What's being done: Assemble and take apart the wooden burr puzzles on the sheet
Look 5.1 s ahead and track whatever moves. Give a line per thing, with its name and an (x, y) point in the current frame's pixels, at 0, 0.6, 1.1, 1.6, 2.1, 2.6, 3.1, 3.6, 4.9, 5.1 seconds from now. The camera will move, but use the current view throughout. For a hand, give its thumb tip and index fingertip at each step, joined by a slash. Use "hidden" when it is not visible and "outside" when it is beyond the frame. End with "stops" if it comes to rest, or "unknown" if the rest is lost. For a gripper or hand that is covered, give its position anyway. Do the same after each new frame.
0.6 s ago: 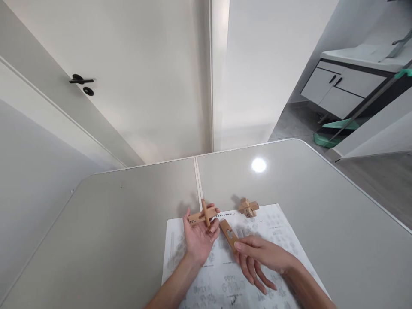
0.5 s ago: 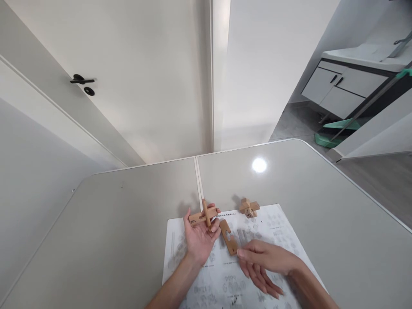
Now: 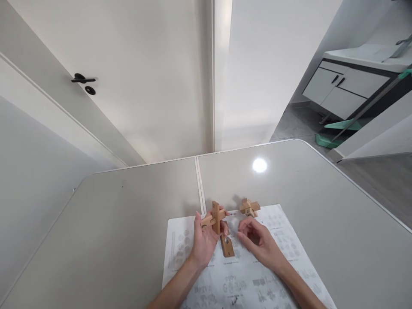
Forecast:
brown wooden slat with side notch: (211, 219) (228, 238) (228, 238) (229, 236) (230, 237) (234, 242) (230, 233) stops
brown wooden slat with closed slot: (216, 218) (234, 233) (234, 235) (236, 232) (235, 230) (238, 227) (241, 222) (241, 220) stops
left hand: (199, 209)/(224, 209) (218, 229)/(236, 218) (220, 231)/(233, 220) (227, 235)/(231, 222) (229, 238)/(232, 224) (243, 256)/(235, 221) (233, 236)/(238, 218) (232, 239)/(237, 219) stops
right hand: (237, 232)/(240, 235) (233, 243)/(228, 224) (234, 241)/(226, 224) (235, 237)/(228, 220) (234, 236)/(228, 221) (237, 234)/(231, 218) (241, 231)/(240, 213) (240, 228)/(237, 225) (242, 228)/(239, 228) (243, 229)/(240, 229)

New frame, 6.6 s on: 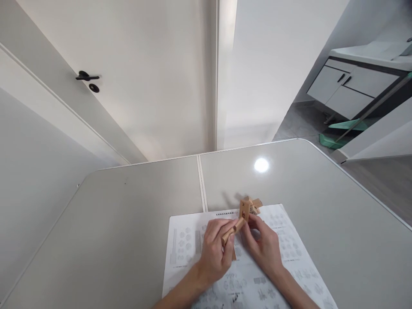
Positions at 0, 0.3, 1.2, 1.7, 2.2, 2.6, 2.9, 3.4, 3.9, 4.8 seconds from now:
brown wooden slat with side notch: (232, 250) (232, 250) (232, 250) (232, 250) (232, 250) (237, 237) (237, 240) (232, 243) (189, 232) (186, 234)
brown wooden slat with side notch: (234, 229) (228, 231) (218, 243) (219, 243) (220, 243) (222, 242) (225, 247) (221, 249) (182, 236) (179, 239)
brown wooden slat with closed slot: (245, 213) (243, 214) (238, 221) (238, 225) (239, 237) (240, 237) (239, 241) (236, 241) (194, 228) (193, 230)
left hand: (231, 236)/(239, 220) (222, 223)/(233, 225) (223, 230)/(221, 223) (223, 230)/(220, 225) (222, 231)/(219, 229) (222, 231)/(221, 227) (238, 260)/(240, 225) (239, 264)/(238, 224) (194, 237)/(196, 219) (191, 240)/(193, 225)
right hand: (244, 223)/(241, 219) (244, 221)/(242, 223) (239, 226)/(237, 217) (242, 232)/(239, 221) (241, 243)/(238, 230) (240, 242)/(237, 229) (242, 242)/(236, 227) (244, 242)/(237, 229) (242, 243)/(237, 233) (252, 207)/(248, 218)

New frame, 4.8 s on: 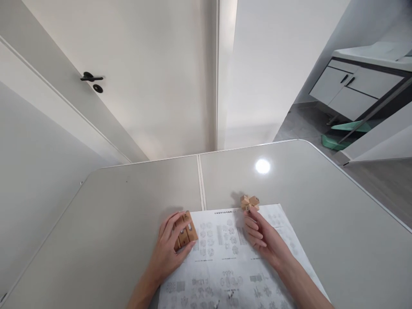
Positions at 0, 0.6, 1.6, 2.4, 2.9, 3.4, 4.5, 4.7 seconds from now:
brown wooden slat with side notch: (184, 232) (176, 230) stops
brown wooden slat with side notch: (177, 236) (168, 234) stops
pale notched wooden block: hidden hidden (212, 289) (206, 273) (206, 265) (195, 274) (178, 267) (179, 270)
pale notched wooden block: hidden hidden (212, 267) (219, 281) (191, 266) stops
pale notched wooden block: (250, 203) (215, 248) (218, 270) (219, 261) (219, 254) (208, 262) (199, 282) (214, 260)
left hand: (189, 237)/(191, 223) (207, 259)/(215, 233) (228, 304)/(224, 254) (221, 298)/(223, 250) (207, 283)/(210, 251) (202, 283)/(199, 274) (184, 272)/(175, 286) (183, 273)/(172, 289)
right hand: (250, 207)/(246, 217) (214, 264)/(221, 283) (221, 277)/(213, 288) (229, 269)/(227, 280) (226, 263)/(223, 271) (216, 270)/(218, 279) (204, 295)/(212, 304) (215, 272)/(221, 282)

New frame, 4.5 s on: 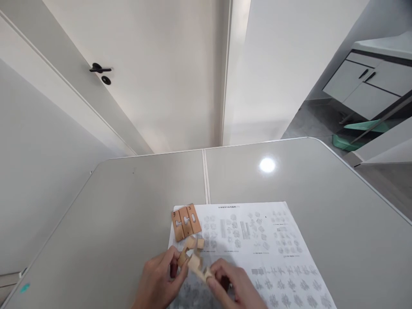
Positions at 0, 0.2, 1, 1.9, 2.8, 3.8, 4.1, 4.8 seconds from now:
pale notched wooden block: (185, 251) (185, 254) (177, 243) stops
pale notched wooden block: (201, 269) (216, 250) (199, 253) (196, 240) stops
left hand: (187, 259)/(178, 271) (186, 260)/(175, 273) (166, 232)/(161, 243) (170, 187)/(169, 193) stops
right hand: (206, 280)/(213, 289) (217, 261)/(222, 270) (206, 259)/(209, 267) (216, 210)/(219, 219) stops

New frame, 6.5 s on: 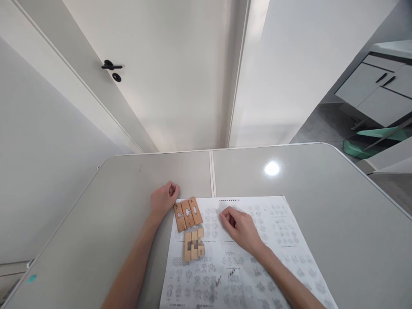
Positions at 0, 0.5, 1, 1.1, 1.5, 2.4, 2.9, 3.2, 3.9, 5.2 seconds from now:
brown wooden slat with side notch: (187, 213) (187, 213) (187, 213) (187, 213) (187, 211) (187, 213) (186, 215) (184, 215) (238, 249) (267, 239)
brown wooden slat with side notch: (180, 216) (180, 216) (180, 216) (180, 216) (180, 214) (181, 218) (179, 220) (175, 220) (226, 251) (254, 237)
brown wooden slat with closed slot: (195, 210) (195, 210) (195, 210) (195, 210) (195, 210) (195, 210) (194, 212) (191, 211) (247, 249) (274, 238)
left hand: (176, 187)/(174, 193) (176, 187)/(174, 193) (176, 187)/(174, 193) (176, 187)/(174, 193) (193, 212)/(190, 199) (197, 222)/(193, 201) (195, 224)/(192, 200) (191, 223)/(188, 199) (252, 273)/(247, 220) (222, 236)/(228, 221)
right hand: (222, 214)/(225, 224) (222, 215)/(226, 224) (222, 215)/(226, 224) (222, 215)/(226, 224) (222, 215)/(226, 224) (222, 214)/(226, 224) (222, 214)/(226, 224) (222, 214)/(226, 224) (240, 223)/(227, 222) (258, 228)/(253, 220)

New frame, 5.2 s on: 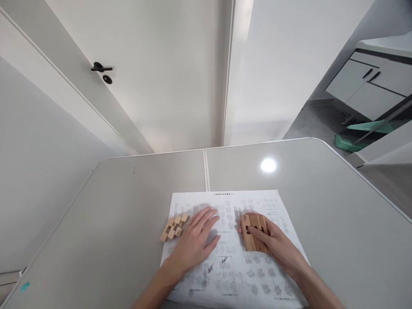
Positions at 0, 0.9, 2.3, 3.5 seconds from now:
brown wooden slat with side notch: (256, 233) (230, 207) (235, 221) (235, 221)
brown wooden slat with side notch: (247, 233) (220, 215) (224, 213) (230, 225)
brown wooden slat with closed slot: (265, 232) (240, 209) (253, 212) (243, 216)
left hand: (215, 233)/(220, 219) (219, 204)/(229, 207) (223, 209)/(229, 213) (236, 224)/(235, 225)
right hand: (249, 223)/(246, 216) (230, 205)/(231, 211) (253, 194)/(244, 204) (244, 201)/(232, 207)

